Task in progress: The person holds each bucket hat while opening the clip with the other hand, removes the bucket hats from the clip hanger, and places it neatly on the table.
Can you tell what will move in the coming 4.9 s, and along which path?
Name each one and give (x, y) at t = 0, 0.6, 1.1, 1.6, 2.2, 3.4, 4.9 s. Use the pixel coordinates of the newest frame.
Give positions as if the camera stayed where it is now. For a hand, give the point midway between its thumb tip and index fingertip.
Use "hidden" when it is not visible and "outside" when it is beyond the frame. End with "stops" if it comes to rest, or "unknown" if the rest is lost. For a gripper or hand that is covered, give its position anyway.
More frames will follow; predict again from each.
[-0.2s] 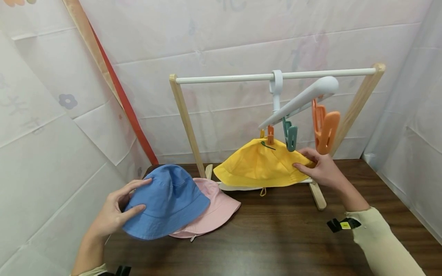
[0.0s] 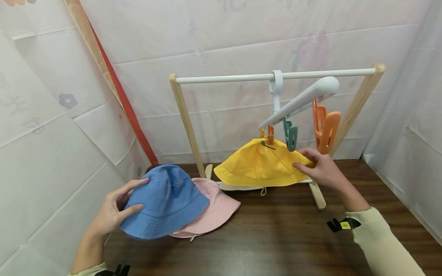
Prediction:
blue bucket hat: (164, 202) (162, 203) (162, 204) (162, 204) (162, 207) (165, 209) (169, 212)
left hand: (138, 194) (135, 193) (135, 193) (136, 193) (137, 198) (139, 204) (160, 184)

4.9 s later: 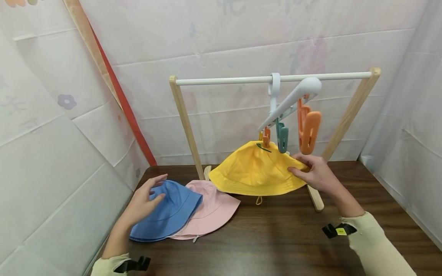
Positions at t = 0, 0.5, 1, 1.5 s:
left hand: (159, 186) (166, 184) (172, 185) (181, 183)

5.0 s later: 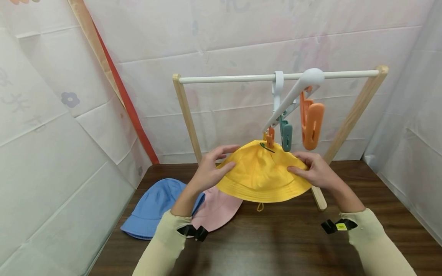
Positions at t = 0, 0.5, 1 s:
left hand: (232, 156) (239, 150) (247, 144)

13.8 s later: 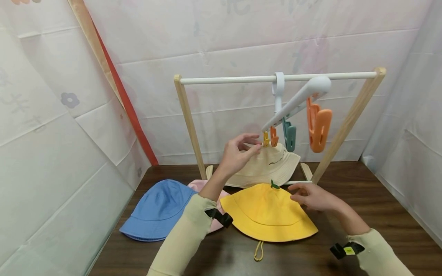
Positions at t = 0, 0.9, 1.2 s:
left hand: (255, 142) (248, 145) (247, 146)
right hand: (285, 195) (286, 188) (285, 185)

